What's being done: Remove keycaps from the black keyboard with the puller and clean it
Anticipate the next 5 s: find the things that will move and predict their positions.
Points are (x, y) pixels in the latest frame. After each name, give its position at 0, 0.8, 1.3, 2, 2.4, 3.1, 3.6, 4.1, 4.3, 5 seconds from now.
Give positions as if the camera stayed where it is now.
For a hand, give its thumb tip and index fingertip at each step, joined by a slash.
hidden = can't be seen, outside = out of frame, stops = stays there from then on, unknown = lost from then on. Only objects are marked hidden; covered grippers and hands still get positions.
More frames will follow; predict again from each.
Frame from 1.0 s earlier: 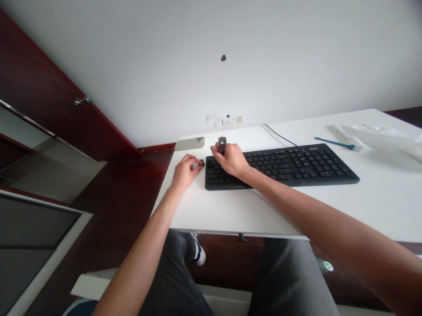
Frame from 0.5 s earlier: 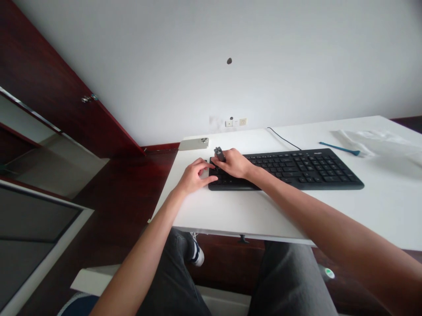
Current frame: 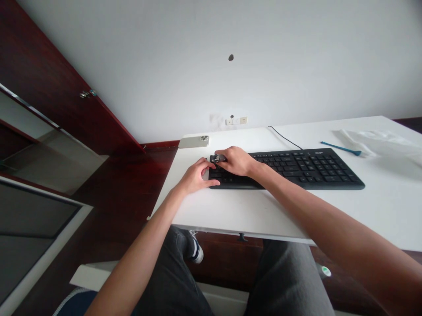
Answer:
dark gray keycap puller: (220, 159) (222, 156) (218, 153) (218, 151) (215, 156) (217, 154) (217, 153) (221, 150) (223, 148) (231, 143)
medium black keycap: hidden hidden hidden hidden hidden hidden hidden (211, 172) (211, 171) (203, 167)
left hand: (219, 184)/(215, 170) (220, 183)/(215, 170) (220, 184)/(212, 171) (212, 175)/(215, 171) (219, 175)/(219, 166) (218, 170)/(217, 167) (218, 170)/(219, 166) (219, 172)/(215, 170) (217, 172)/(216, 169) (204, 169)/(203, 169)
right hand: (218, 162)/(219, 165) (216, 162)/(227, 169) (214, 162)/(225, 172) (212, 158)/(218, 169) (212, 162)/(215, 167) (213, 160)/(217, 168) (214, 159)/(217, 167) (216, 156)/(219, 165) (217, 154)/(222, 164) (225, 146)/(232, 156)

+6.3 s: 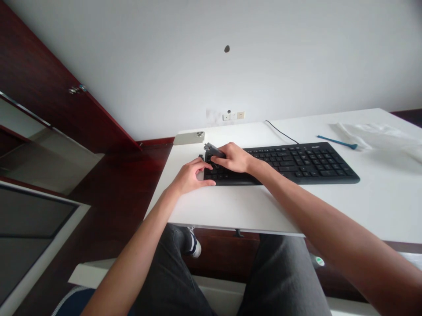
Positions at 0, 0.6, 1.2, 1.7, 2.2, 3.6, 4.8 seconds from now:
dark gray keycap puller: (216, 153) (213, 157) (215, 158) (213, 152) (210, 152) (227, 141) (209, 165)
left hand: (215, 183)/(212, 171) (216, 179)/(211, 171) (215, 179)/(211, 171) (215, 178)/(210, 172) (214, 173)/(208, 172) (213, 175)/(213, 170) (208, 172)/(204, 165)
right hand: (215, 160)/(225, 163) (212, 163)/(222, 167) (215, 166)/(224, 172) (213, 164)/(223, 174) (209, 160)/(213, 169) (220, 146)/(231, 154) (209, 167)/(209, 167)

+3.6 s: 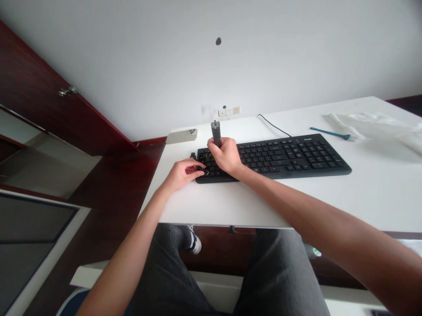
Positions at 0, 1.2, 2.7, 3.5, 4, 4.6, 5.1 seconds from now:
dark gray keycap puller: (216, 138) (201, 163) (204, 159) (203, 166) (202, 168) (204, 168) (220, 134)
left hand: (204, 173)/(205, 168) (199, 170)/(196, 163) (185, 159)/(185, 159) (184, 136)/(185, 139) (186, 137)/(187, 140) (188, 139)/(189, 142) (188, 140)/(190, 143)
right hand: (209, 143)/(220, 151) (200, 166)/(201, 166) (204, 164)/(204, 165) (206, 168)/(206, 169) (208, 170)/(207, 170) (206, 168)/(208, 168) (208, 139)/(210, 150)

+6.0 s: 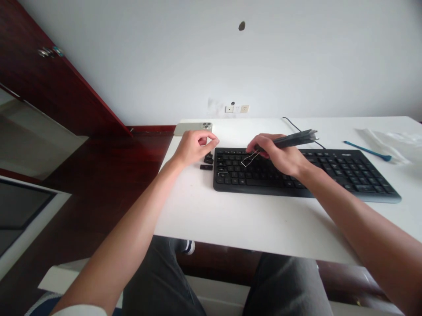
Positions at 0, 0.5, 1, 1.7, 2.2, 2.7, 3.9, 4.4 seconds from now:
dark gray keycap puller: (287, 142) (266, 170) (260, 180) (261, 173) (281, 170) (274, 165) (248, 180) (247, 178)
left hand: (218, 143)/(216, 147) (215, 184)/(221, 176) (216, 184)/(222, 174) (212, 181)/(220, 176) stops
right hand: (255, 138)/(250, 153) (238, 171)/(237, 174) (235, 178)/(232, 180) (237, 171)/(234, 175) (246, 161)/(240, 169) (244, 154)/(244, 162) (232, 174)/(239, 182) (234, 174)/(236, 181)

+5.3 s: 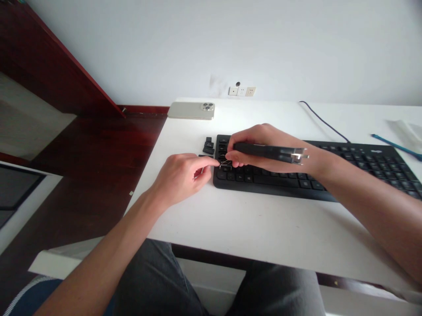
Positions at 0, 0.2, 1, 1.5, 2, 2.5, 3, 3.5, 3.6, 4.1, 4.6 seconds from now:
dark gray keycap puller: (264, 152) (262, 155) (261, 166) (258, 164) (273, 158) (267, 159) (266, 158) (267, 157) (267, 160) (262, 166) (262, 162)
right hand: (232, 161)/(234, 165) (231, 163)/(233, 167) (235, 167)/(238, 169) (228, 163)/(245, 171) (242, 168)/(245, 169) (242, 171)/(242, 171) (242, 169)/(242, 169) (239, 168)/(240, 167) (240, 168)/(241, 168) (240, 167)/(245, 171) (236, 165)/(246, 170)

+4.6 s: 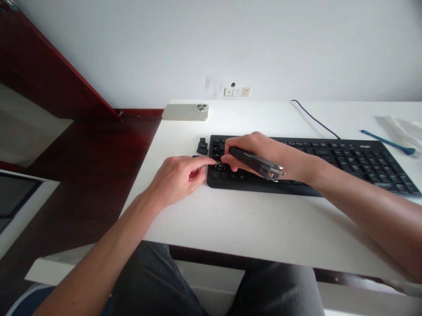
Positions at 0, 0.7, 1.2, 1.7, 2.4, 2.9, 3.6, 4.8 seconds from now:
dark gray keycap puller: (253, 162) (249, 159) (259, 146) (286, 184) (286, 184) (286, 184) (286, 184) hidden
left hand: (202, 169)/(214, 164) (212, 167)/(218, 166) (209, 168)/(215, 171) (209, 168)/(214, 168) (214, 164)/(213, 164) stops
right hand: (226, 166)/(237, 170) (230, 163)/(238, 168) (232, 150)/(241, 157) unknown

